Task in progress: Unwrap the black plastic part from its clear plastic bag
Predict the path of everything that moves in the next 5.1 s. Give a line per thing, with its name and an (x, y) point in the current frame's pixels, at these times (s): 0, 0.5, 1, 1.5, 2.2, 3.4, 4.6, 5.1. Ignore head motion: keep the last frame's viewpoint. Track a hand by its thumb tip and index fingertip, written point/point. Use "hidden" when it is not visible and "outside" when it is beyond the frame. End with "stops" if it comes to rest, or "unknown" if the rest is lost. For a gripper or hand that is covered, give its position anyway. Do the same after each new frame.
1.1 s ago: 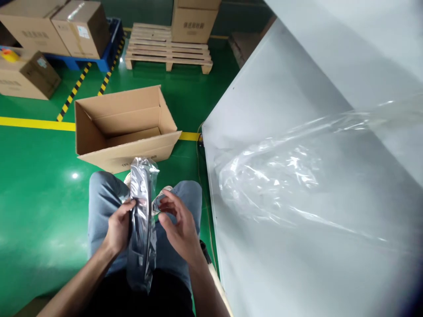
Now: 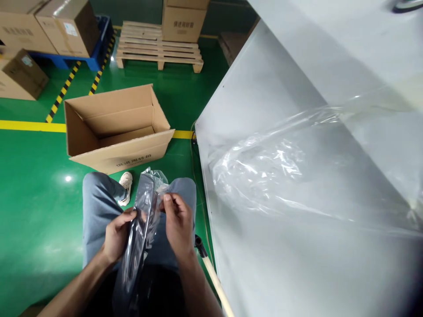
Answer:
black plastic part: (135, 240) (142, 234) (143, 236) (142, 227) (128, 195) (126, 200) (161, 206) (158, 192)
small clear plastic bag: (141, 231) (148, 227) (151, 229) (160, 223) (138, 182) (140, 192) (156, 197) (148, 185)
left hand: (138, 211)/(137, 214) (141, 206)/(144, 208) (143, 206)/(152, 216) (127, 189)/(155, 200) (133, 187)/(130, 184) (117, 182)/(117, 183) (142, 220)/(140, 205) (145, 211)/(130, 194)
right hand: (165, 191)/(160, 203) (168, 194)/(162, 199) (169, 196)/(164, 197) (188, 183)/(179, 190) (154, 216)/(165, 187) (181, 195)/(182, 192) (177, 194)/(174, 191) (151, 218)/(158, 205)

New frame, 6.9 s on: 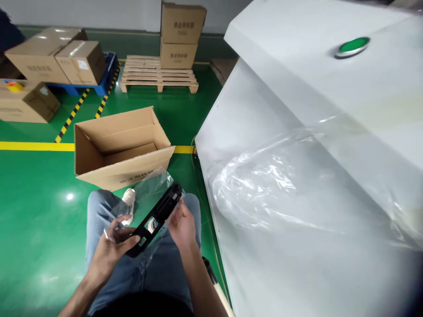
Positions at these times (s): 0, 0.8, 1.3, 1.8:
small clear plastic bag: (145, 207) (146, 211) (143, 216) (144, 217)

